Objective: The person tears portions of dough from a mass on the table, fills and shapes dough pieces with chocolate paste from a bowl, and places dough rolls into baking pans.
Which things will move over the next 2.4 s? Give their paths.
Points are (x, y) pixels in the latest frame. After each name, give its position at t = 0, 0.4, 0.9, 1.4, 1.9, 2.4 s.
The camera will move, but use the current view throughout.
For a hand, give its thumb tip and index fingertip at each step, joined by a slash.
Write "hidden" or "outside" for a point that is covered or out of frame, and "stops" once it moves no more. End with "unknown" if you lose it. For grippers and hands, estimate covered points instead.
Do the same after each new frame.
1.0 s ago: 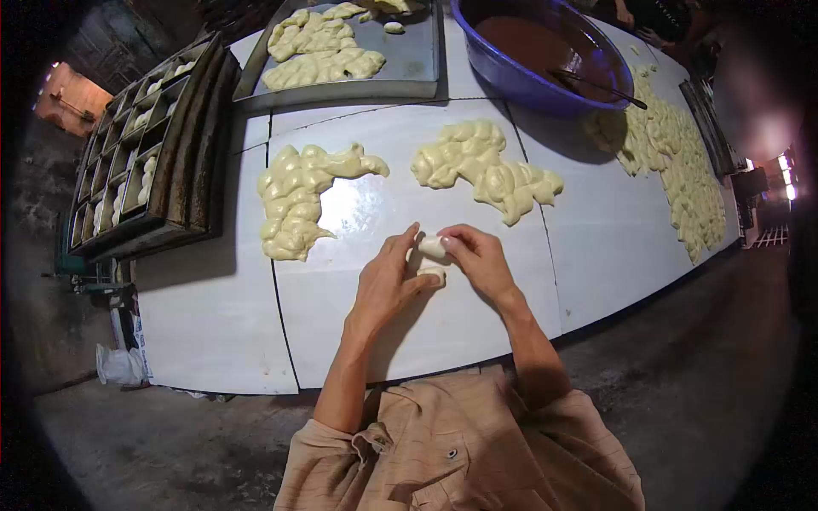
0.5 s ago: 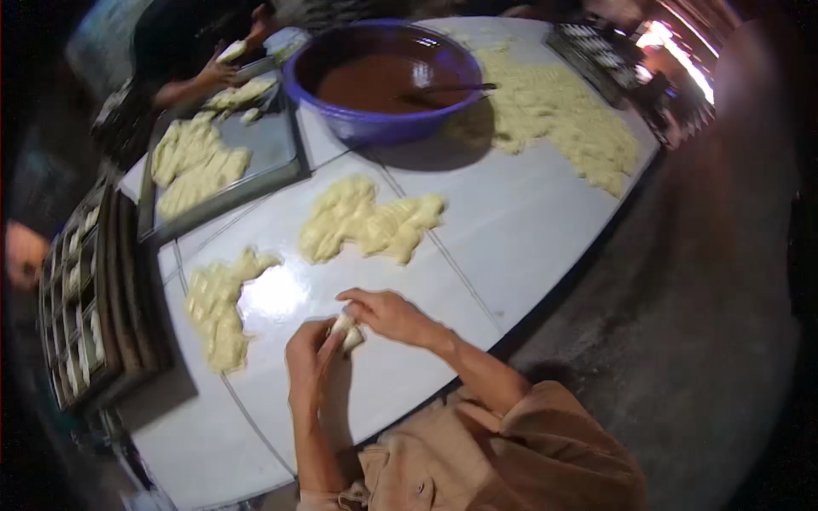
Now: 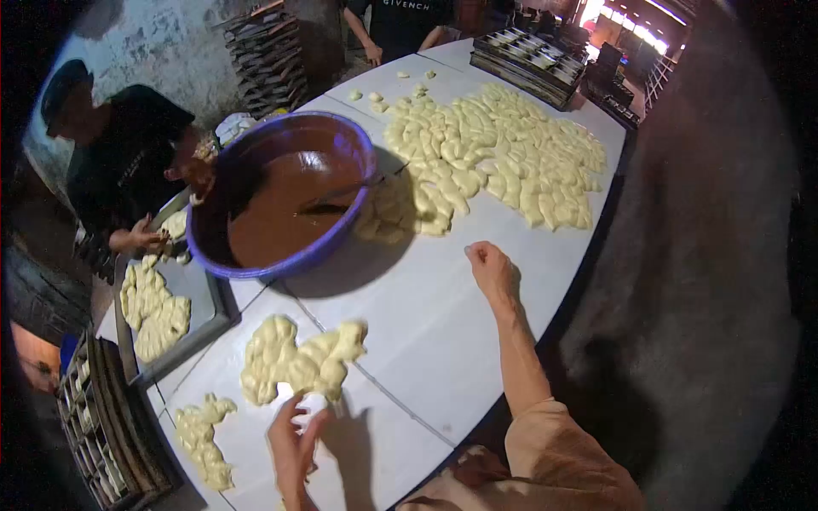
clump of dough portions: (446, 198) (446, 198) (462, 183) (470, 285) (237, 478) (218, 494)
small soft dough lump: hidden hidden hidden hidden (231, 446) (236, 476)
left hand: (323, 415)/(300, 397) (466, 232)/(452, 220) (468, 189)/(462, 181) (475, 308)/(470, 286) (254, 497)/(235, 487) (236, 479)/(235, 468)
right hand: (469, 250)/(473, 252) (488, 194)/(493, 191) (482, 183)/(476, 171) (488, 294)/(482, 272) (227, 451)/(230, 448) (228, 476)/(221, 460)

